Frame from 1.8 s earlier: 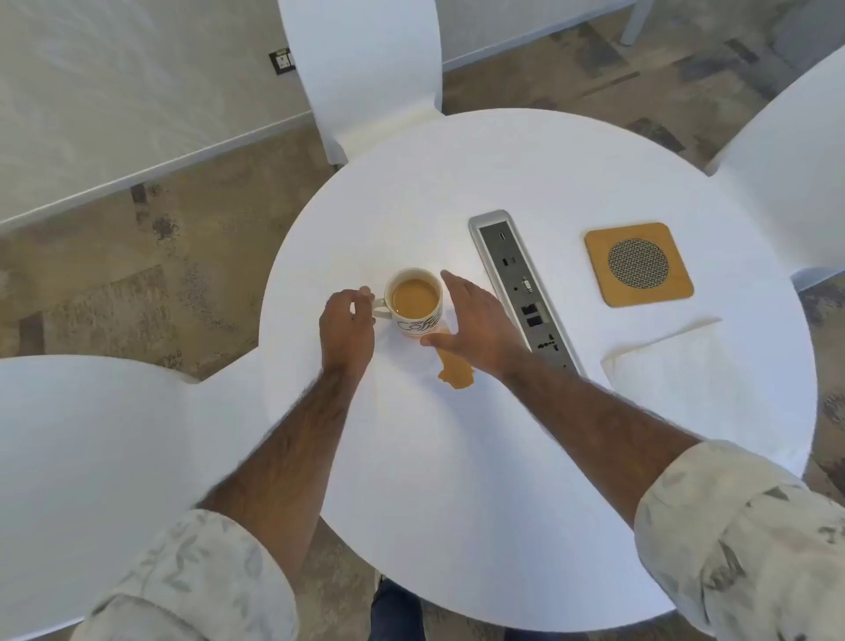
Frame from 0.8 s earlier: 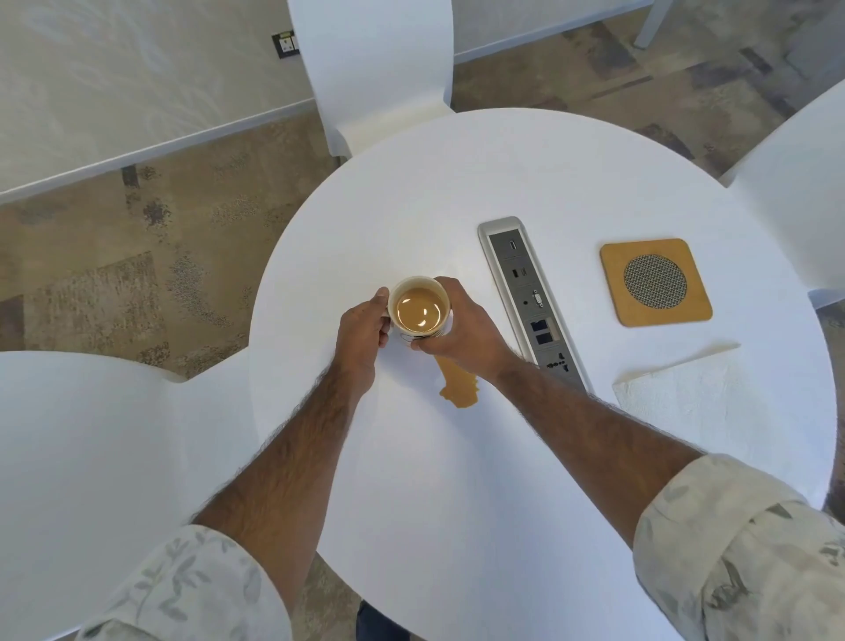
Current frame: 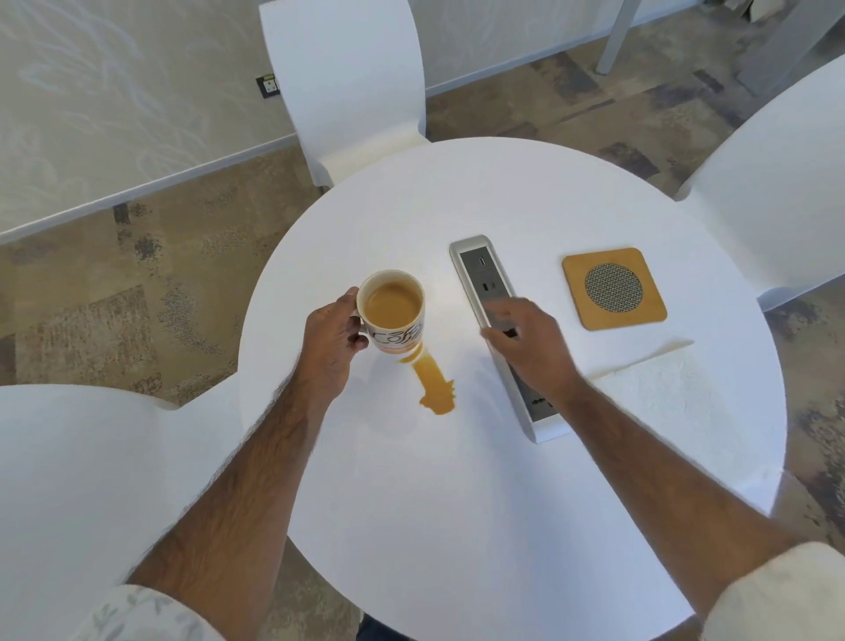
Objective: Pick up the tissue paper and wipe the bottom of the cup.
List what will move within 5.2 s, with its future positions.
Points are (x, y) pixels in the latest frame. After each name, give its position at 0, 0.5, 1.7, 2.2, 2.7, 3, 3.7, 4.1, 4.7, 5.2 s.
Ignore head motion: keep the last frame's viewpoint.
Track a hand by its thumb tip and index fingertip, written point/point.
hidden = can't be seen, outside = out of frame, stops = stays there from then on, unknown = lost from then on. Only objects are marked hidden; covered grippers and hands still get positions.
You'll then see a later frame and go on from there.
printed coffee mug: (392, 312) (391, 312) (402, 310) (403, 303) (402, 300) (405, 300) (410, 302) (407, 298) stops
white tissue paper: (687, 416) (687, 416) (680, 416) (676, 425) (658, 421) (653, 419) (659, 423) (666, 428) (630, 430) (636, 429)
left hand: (360, 291)/(365, 304) (359, 291)/(368, 303) (366, 287)/(373, 300) (367, 279)/(370, 295) (367, 277)/(372, 294) (369, 276)/(377, 290) (374, 278)/(375, 294) (372, 274)/(371, 289) stops
right hand: (483, 333)/(483, 307) (597, 411)/(622, 404) (618, 411)/(611, 416) (628, 388)/(621, 397) (638, 515)/(610, 461) (636, 501)/(628, 477) (638, 501)/(633, 488) (637, 470)/(632, 475) (687, 413)/(695, 405) (683, 414)/(714, 399)

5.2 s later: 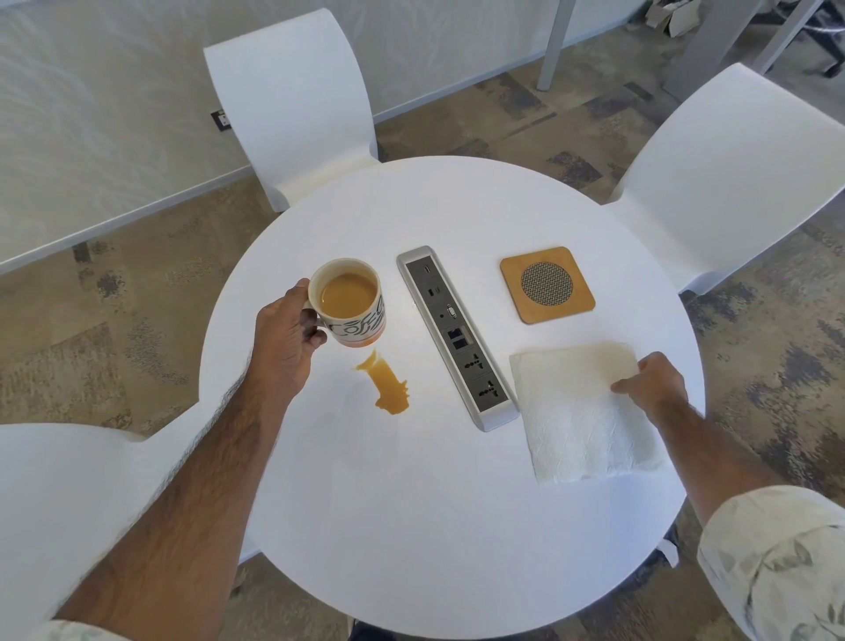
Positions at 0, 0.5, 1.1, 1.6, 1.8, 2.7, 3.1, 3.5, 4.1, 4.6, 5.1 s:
printed coffee mug: (349, 303) (349, 303) (348, 302) (361, 292) (362, 289) (346, 265) (334, 261) (342, 270) (353, 280) (344, 281) (336, 264)
white tissue paper: (586, 412) (581, 405) (454, 314) (385, 349) (376, 349) (375, 319) (363, 346) (438, 287) (390, 321) (364, 338) (361, 327)
left hand: (312, 282)/(314, 296) (313, 279)/(315, 296) (307, 277)/(316, 290) (317, 264)/(323, 280) (318, 257)/(325, 276) (302, 246)/(315, 263) (288, 243)/(302, 259) (298, 246)/(309, 266) (308, 250)/(311, 274) (302, 251)/(308, 269) (287, 246)/(301, 267)
right hand: (614, 391)/(640, 375) (618, 372)/(630, 379) (458, 275)/(435, 272) (397, 255)/(363, 258) (390, 261)/(369, 275) (377, 276)/(360, 271) (379, 313)/(374, 313) (418, 299)/(431, 268) (394, 229)/(352, 245) (379, 275)/(341, 274) (372, 287)/(345, 278)

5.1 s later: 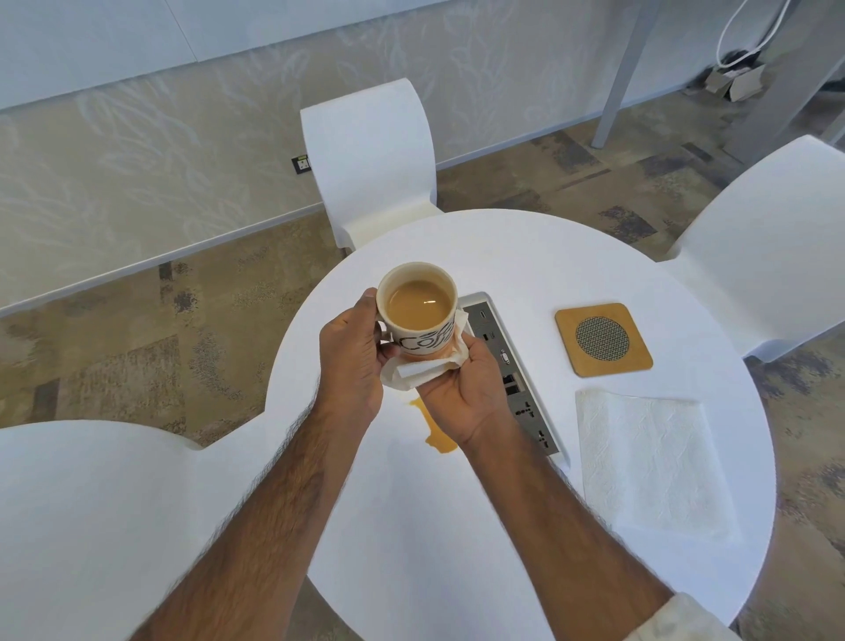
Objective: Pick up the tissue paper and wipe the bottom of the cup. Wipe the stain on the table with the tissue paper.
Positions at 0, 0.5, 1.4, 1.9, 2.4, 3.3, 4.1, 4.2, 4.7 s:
printed coffee mug: (419, 309) (413, 313) (406, 310) (394, 327) (388, 323) (399, 339) stops
white tissue paper: (428, 366) (428, 379) (448, 358) (435, 364) (428, 339) (441, 345) (482, 342) (476, 354) (439, 404)
left hand: (376, 290)/(390, 310) (374, 294)/(383, 313) (369, 293)/(374, 302) (360, 307)/(362, 319) (361, 311)/(363, 319) (377, 331)/(371, 342) (343, 337)/(344, 352) (385, 357)/(387, 363) (382, 388)/(385, 386)
right hand: (443, 331)/(416, 320) (452, 352)/(425, 341) (458, 303)/(437, 305) (416, 300)/(407, 307) (425, 286)/(411, 297) (438, 302)/(428, 310) (500, 296)/(483, 302) (493, 308)/(474, 315) (471, 342)/(460, 354)

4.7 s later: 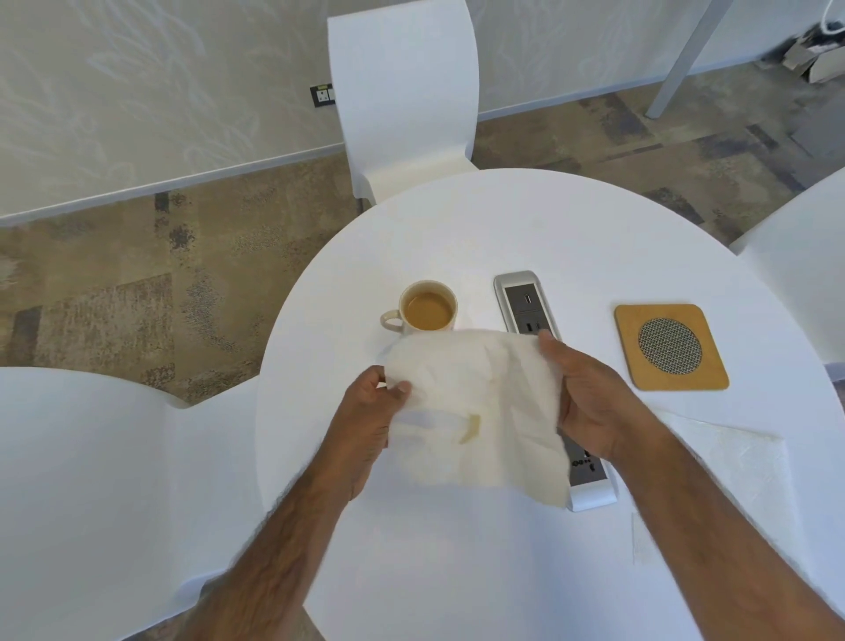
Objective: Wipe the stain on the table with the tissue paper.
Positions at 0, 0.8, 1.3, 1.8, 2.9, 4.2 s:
white tissue paper: (478, 412) (456, 423) (450, 410) (442, 412) (462, 407) (443, 390)
left hand: (407, 383)/(411, 381) (383, 380)/(398, 385) (387, 404)/(392, 380) (414, 422)/(409, 371) (438, 422)/(432, 379) (393, 412)/(384, 376)
right hand: (531, 340)/(510, 351) (532, 389)/(521, 397) (510, 391)/(499, 379) (471, 429)/(458, 386) (491, 440)/(490, 405) (458, 400)/(454, 389)

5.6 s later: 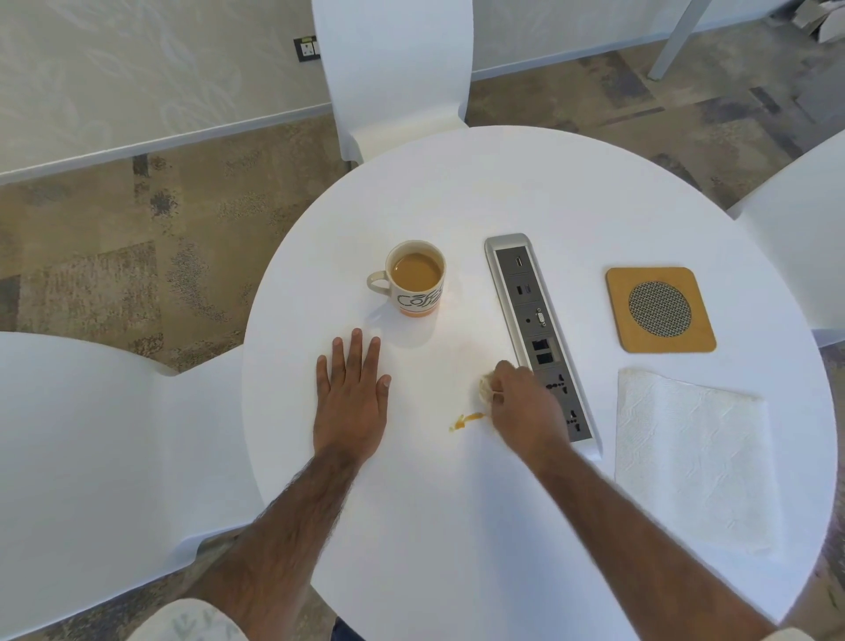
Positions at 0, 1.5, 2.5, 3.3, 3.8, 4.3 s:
white tissue paper: (487, 390) (502, 471) (563, 523) (540, 531) stops
white tissue paper: (696, 457) (696, 457) (696, 457) (548, 388) (483, 347) (419, 395)
left hand: (378, 377)/(370, 341) (381, 376)/(372, 341) (539, 526)/(540, 499) (404, 456)/(404, 438) (353, 429)/(322, 387) (336, 426)/(319, 387)
right hand: (507, 394)/(497, 391) (503, 466)/(483, 452) (634, 465)/(664, 434) (511, 419)/(516, 392) (446, 396)/(459, 346) (372, 446)/(407, 408)

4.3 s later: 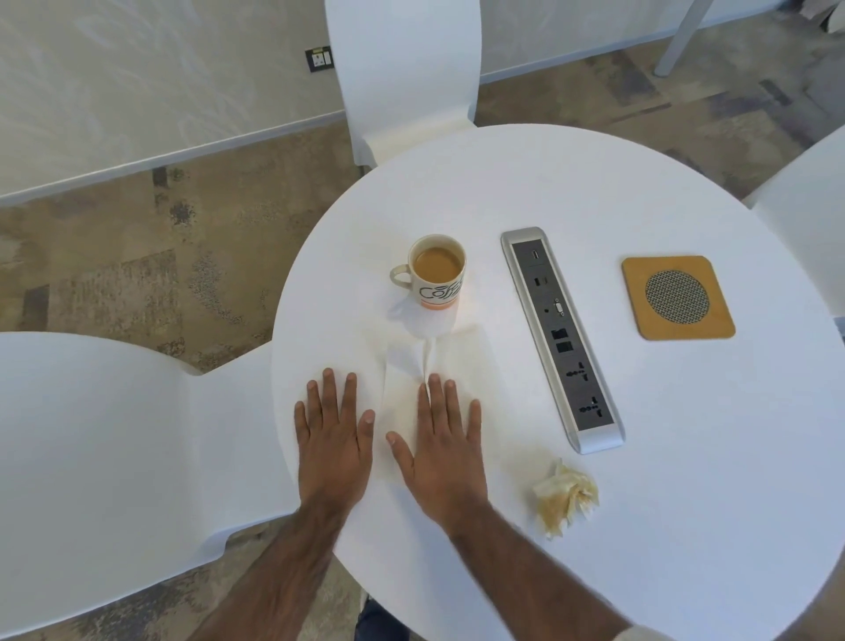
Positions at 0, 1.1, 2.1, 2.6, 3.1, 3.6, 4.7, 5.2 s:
white tissue paper: (442, 383) (446, 409) (470, 399) (555, 504) (510, 475) (487, 408) (388, 441) (453, 373)
left hand: (364, 414)/(345, 377) (363, 413)/(345, 376) (366, 413)/(345, 378) (367, 413)/(346, 378) (365, 414)/(345, 377) (365, 412)/(345, 377) (359, 415)/(345, 378) (435, 400)/(435, 357)
right hand: (399, 432)/(430, 397) (410, 422)/(418, 373) (453, 383)/(447, 342) (536, 504)/(536, 450) (521, 478)/(512, 463) (512, 430)/(499, 391) (415, 457)/(398, 421) (463, 385)/(459, 347)

